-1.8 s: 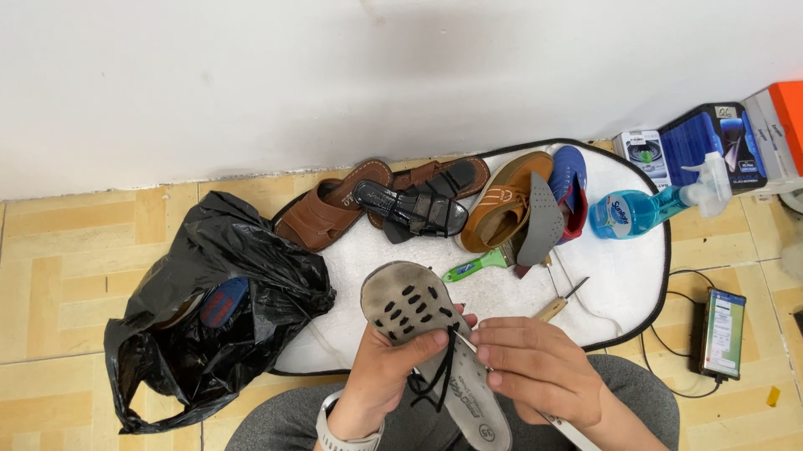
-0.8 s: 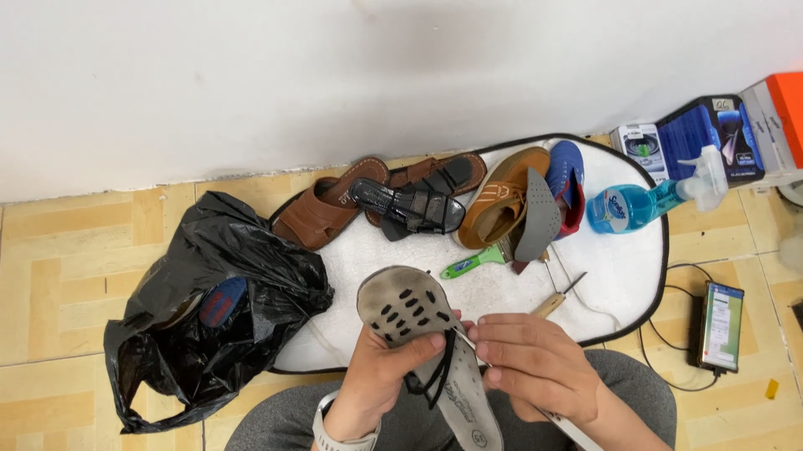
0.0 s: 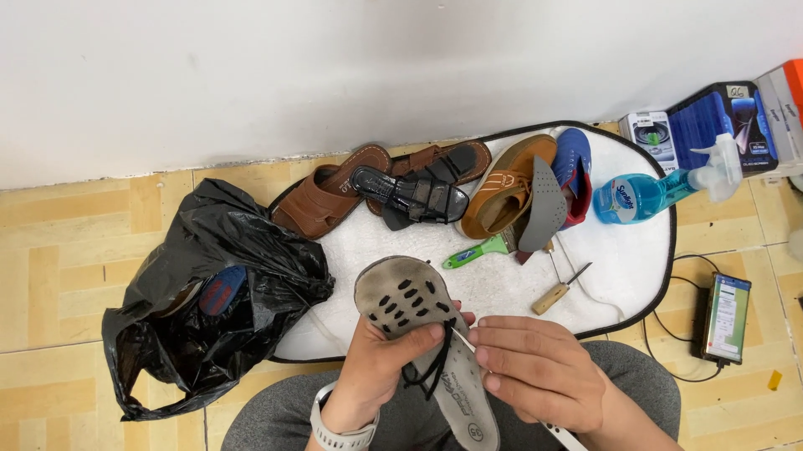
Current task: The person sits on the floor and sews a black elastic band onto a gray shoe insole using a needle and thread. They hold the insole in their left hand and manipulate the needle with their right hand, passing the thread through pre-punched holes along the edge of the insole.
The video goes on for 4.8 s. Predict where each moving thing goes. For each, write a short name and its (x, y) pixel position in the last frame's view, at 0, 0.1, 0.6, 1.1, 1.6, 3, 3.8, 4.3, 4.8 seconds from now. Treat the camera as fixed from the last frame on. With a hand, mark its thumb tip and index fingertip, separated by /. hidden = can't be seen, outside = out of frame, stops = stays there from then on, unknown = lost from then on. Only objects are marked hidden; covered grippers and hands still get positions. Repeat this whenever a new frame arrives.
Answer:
right hand: (492, 388)/(484, 378) (490, 382)/(484, 377) (487, 369)/(488, 369) (492, 375)/(492, 371) (483, 379)/(485, 377) (478, 393)/(480, 385) (484, 381)/(487, 377) (480, 380)/(483, 374) (485, 385)/(484, 379)

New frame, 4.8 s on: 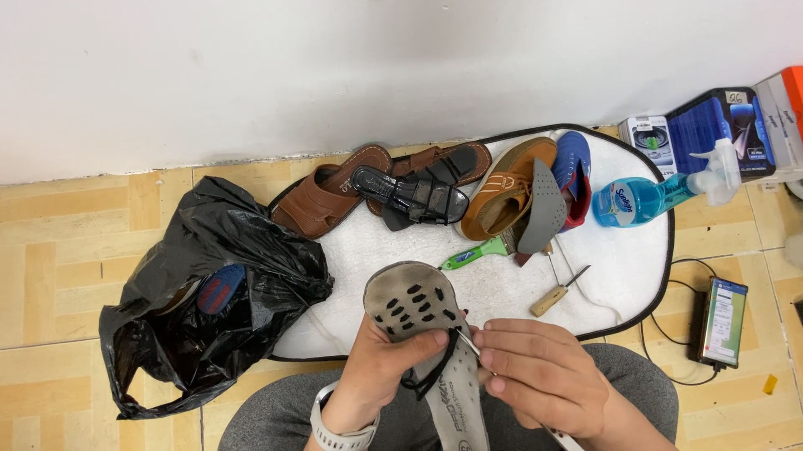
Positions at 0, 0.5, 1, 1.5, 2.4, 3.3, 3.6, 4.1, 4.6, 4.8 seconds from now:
metal tweezers: (522, 393) (523, 394) (527, 393) (525, 393) (515, 397) (517, 397) (522, 395) (534, 391) (541, 393) (546, 384)
right hand: (489, 386)/(489, 380) (487, 382)/(488, 376) (487, 378)/(491, 375) (485, 379)/(489, 376) (483, 388)/(485, 382) (482, 388)/(487, 381) (483, 381)/(491, 379) (491, 375)/(497, 373) (497, 373)/(503, 373) (500, 361)/(508, 363)

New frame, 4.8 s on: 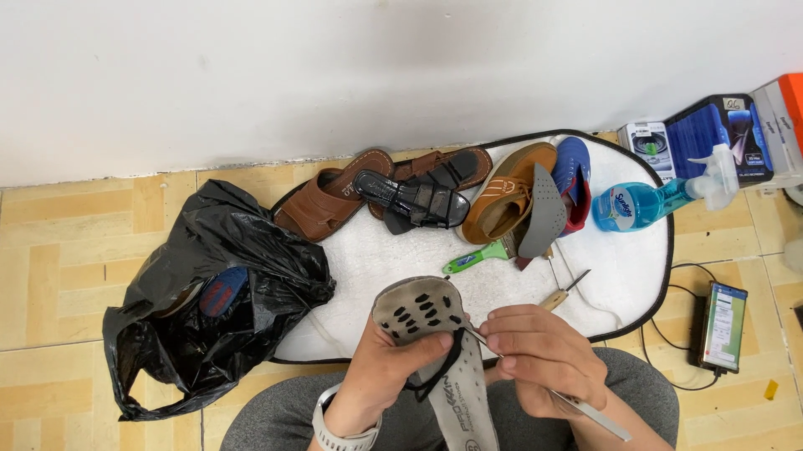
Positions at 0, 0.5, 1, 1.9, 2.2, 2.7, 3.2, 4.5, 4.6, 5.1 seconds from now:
metal tweezers: (546, 383) (523, 394) (536, 394) (524, 395) (527, 394) (523, 397) (516, 399) stops
right hand: (500, 361)/(508, 363) (488, 385)/(490, 381) (486, 373)/(498, 371) (491, 381)/(495, 381) (490, 377)/(495, 376) (488, 383)/(492, 380) (482, 387)/(486, 384) (483, 397)/(486, 391) (483, 399)/(485, 392) (482, 392)/(487, 386)

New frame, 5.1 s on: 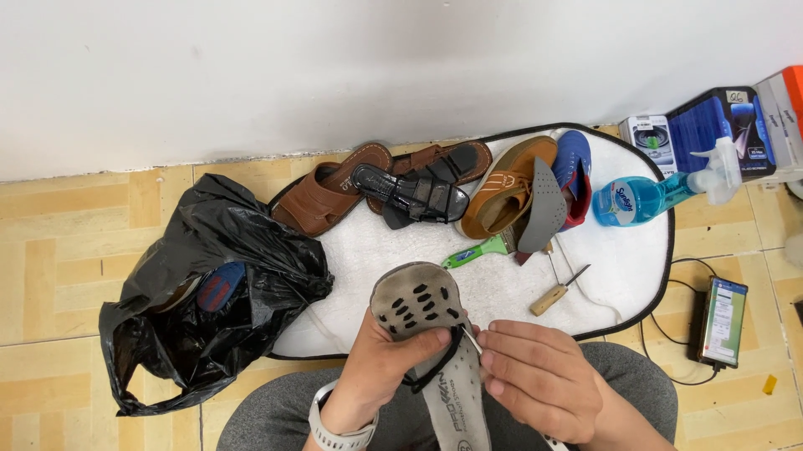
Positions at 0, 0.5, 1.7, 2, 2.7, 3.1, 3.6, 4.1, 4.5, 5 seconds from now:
metal tweezers: (518, 395) (521, 394) (520, 395) (513, 396) (514, 395) (517, 396) (527, 392) (515, 392) (537, 388) (519, 394)
right hand: (483, 390)/(489, 384) (483, 385)/(489, 380) (486, 387)/(489, 383) (483, 397)/(489, 392) (482, 387)/(488, 383) (483, 391)/(485, 383) (485, 378)/(492, 371) (480, 389)/(483, 382) (492, 367)/(501, 367) (488, 389)/(485, 380)

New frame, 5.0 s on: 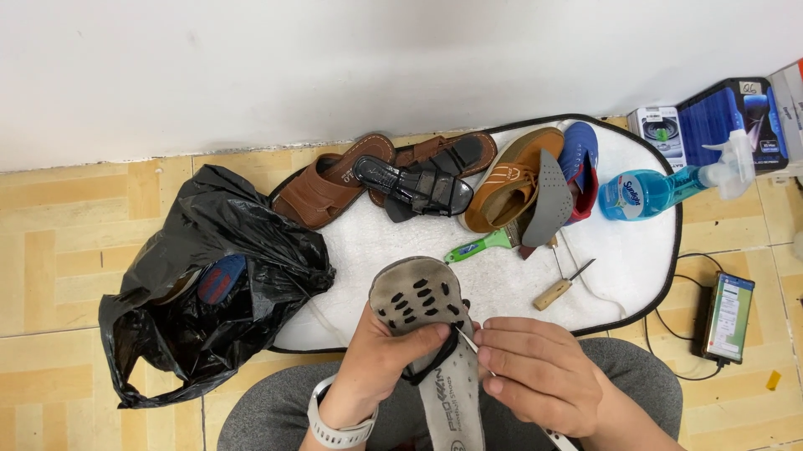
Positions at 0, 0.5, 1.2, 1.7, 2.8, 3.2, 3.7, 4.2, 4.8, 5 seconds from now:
metal tweezers: (519, 393) (551, 389) (529, 392) (533, 392) (540, 388) (537, 388) (527, 389) (543, 387) (524, 391) (530, 390)
right hand: (488, 387)/(485, 379) (503, 365)/(513, 368) (493, 381)/(498, 378) (498, 375)/(500, 374) (490, 365)/(502, 366) (494, 367)/(501, 367) (483, 374)/(491, 373) (490, 361)/(507, 363) (486, 375)/(490, 375) (494, 375)/(498, 376)

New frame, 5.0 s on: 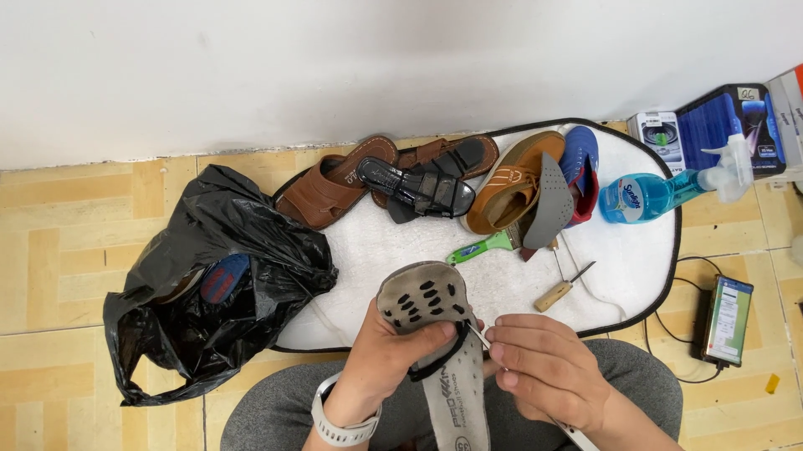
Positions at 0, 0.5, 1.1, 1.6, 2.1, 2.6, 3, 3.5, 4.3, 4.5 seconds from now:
right hand: (498, 375)/(502, 375) (493, 369)/(504, 369) (494, 379)/(500, 378) (502, 363)/(510, 365) (492, 394)/(492, 384) (494, 385)/(496, 379) (498, 381)/(506, 378) (491, 375)/(500, 377) (492, 369)/(495, 373) (499, 366)/(508, 372)

